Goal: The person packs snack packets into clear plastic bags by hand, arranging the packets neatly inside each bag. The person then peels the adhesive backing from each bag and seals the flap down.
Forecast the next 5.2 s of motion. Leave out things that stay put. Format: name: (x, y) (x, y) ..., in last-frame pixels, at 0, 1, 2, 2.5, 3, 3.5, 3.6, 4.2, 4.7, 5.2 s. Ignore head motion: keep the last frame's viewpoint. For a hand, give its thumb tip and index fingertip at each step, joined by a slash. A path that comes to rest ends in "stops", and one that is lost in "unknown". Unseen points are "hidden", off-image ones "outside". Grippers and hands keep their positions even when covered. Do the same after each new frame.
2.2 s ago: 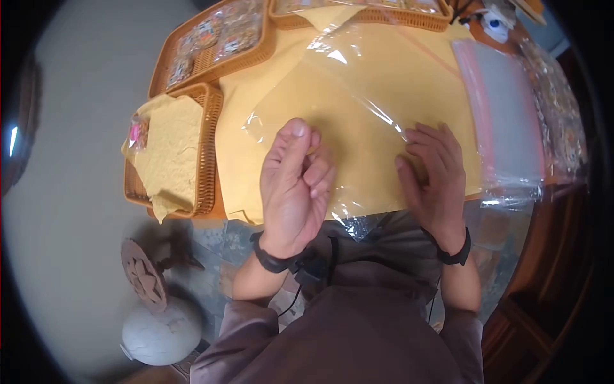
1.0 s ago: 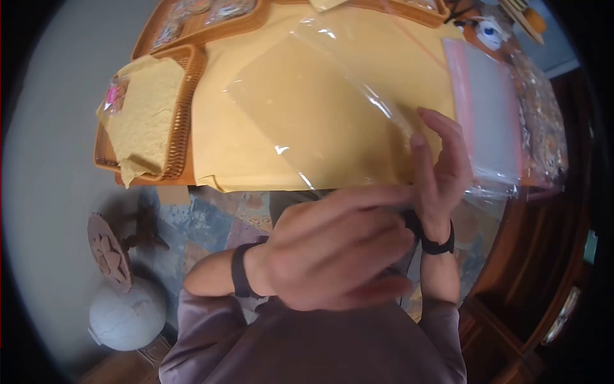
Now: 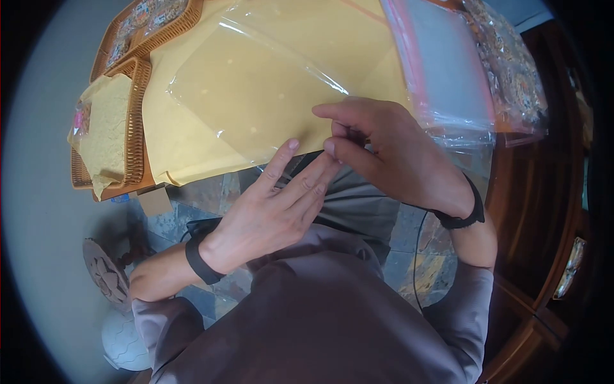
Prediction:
left hand: (293, 202)/(314, 181) (309, 200)/(322, 172) unknown
right hand: (339, 140)/(329, 116) (343, 128)/(325, 106) unknown

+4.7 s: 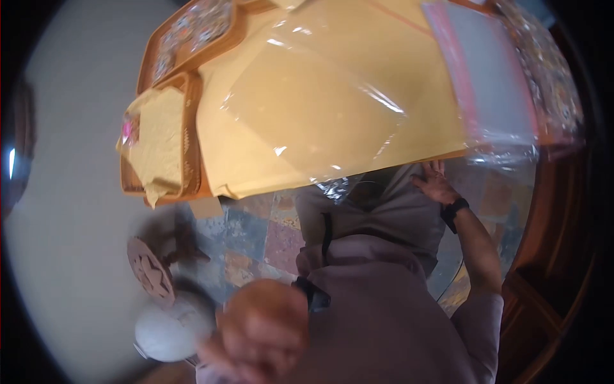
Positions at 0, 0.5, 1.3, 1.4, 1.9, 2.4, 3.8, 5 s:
left hand: (243, 364)/(248, 358) (241, 139)/(253, 134) (237, 160)/(240, 134) (242, 164)/(237, 135) (267, 178)/(235, 148) (267, 191)/(233, 181) (258, 324)/(254, 300) (313, 151)/(301, 162)
right hand: (412, 182)/(421, 153) (412, 182)/(420, 153) (410, 181)/(420, 154) (409, 181)/(420, 155) (411, 182)/(420, 154) (411, 182)/(420, 152) (411, 181)/(420, 153) outside

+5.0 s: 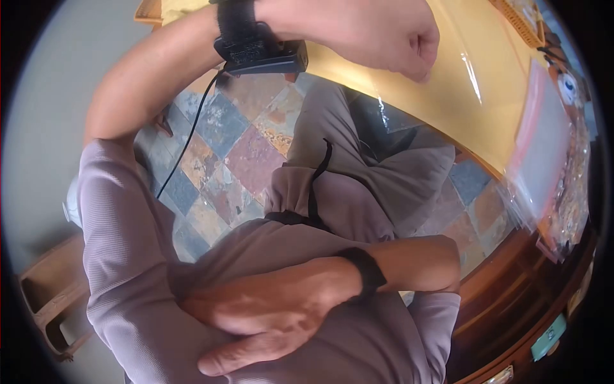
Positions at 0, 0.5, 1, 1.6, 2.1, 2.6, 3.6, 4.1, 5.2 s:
clear plastic bag: (441, 77) (441, 77) (441, 77) (441, 77) (441, 77) (441, 77) (441, 77) (428, 32) (428, 44)
left hand: (443, 64)/(416, 64) (381, 88)/(379, 76) (334, 88)/(340, 77) (351, 99)/(366, 89) (380, 95)/(389, 86) (382, 129)/(397, 116) (390, 123)/(413, 110) (371, 132)/(404, 79) outside
right hand: (215, 360)/(211, 327) (311, 339)/(310, 321) (433, 375)/(431, 351) (340, 274)/(323, 254) (350, 274)/(346, 268) (346, 362)/(343, 340) (399, 322)/(403, 316) (482, 136)/(492, 125) (438, 126)/(472, 89)

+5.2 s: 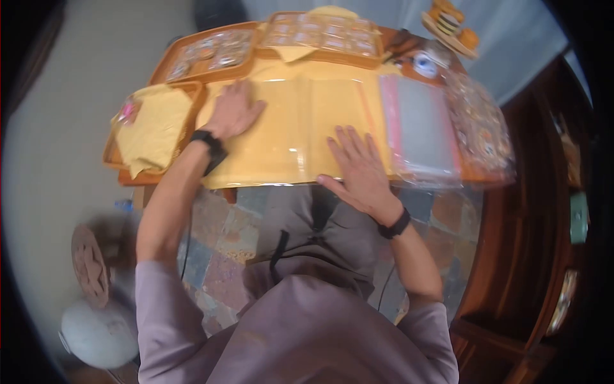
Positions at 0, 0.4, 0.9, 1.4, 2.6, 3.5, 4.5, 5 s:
clear plastic bag: (297, 130) (284, 133) (278, 129) (296, 132) (305, 115) (304, 127) (307, 123) (303, 113)
left hand: (260, 104)/(245, 87) (242, 92)/(238, 83) (219, 83)/(222, 85) (220, 88)/(220, 90) (213, 75)/(214, 76) (320, 172)/(315, 139) (275, 131)/(262, 111) (184, 73)/(169, 74)
right hand: (320, 179)/(332, 140) (322, 180)/(331, 139) (323, 181)/(330, 142) (322, 189)/(331, 145) (386, 126)/(373, 134) (364, 197)/(359, 203) (345, 162)/(342, 142) (344, 161)/(345, 146)

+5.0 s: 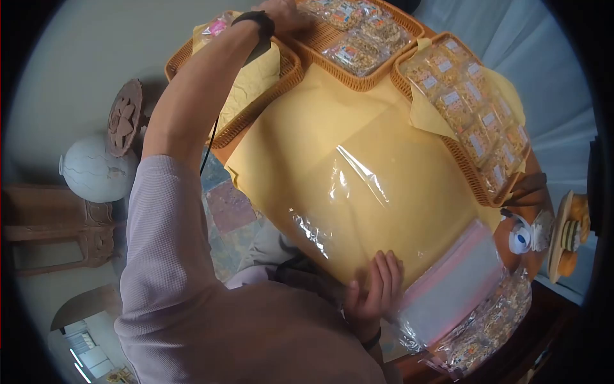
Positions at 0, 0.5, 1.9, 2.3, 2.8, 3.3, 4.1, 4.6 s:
clear plastic bag: (374, 197) hidden (376, 194) (375, 198) (351, 193) (347, 187) (347, 184) (354, 185)
round snack packet with colorful label: (300, 17) hidden (354, 207) (366, 201) (339, 186) (353, 177) (373, 150) (378, 134)

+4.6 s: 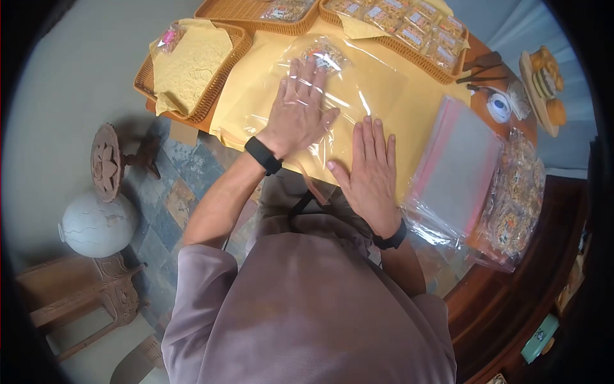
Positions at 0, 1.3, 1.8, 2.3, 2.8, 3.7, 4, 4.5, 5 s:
round snack packet with orange and blue label: hidden hidden hidden hidden hidden outside (266, 3) (218, 145) (271, 177)
left hand: (339, 118)/(324, 72) (290, 183)/(285, 139) (60, 214)/(52, 200) (119, 196)/(116, 167) (210, 31)/(204, 23) (261, 1)/outside outside (201, 171)/(220, 116) (264, 202)/(264, 152)
right hand: (333, 159)/(362, 124) (341, 165)/(371, 129) (308, 269)/(292, 247) (294, 260)/(295, 259) (360, 266)/(334, 236) (373, 265)/(369, 233) (345, 243)/(340, 215) (315, 183)/(323, 179) (333, 181)/(335, 180)

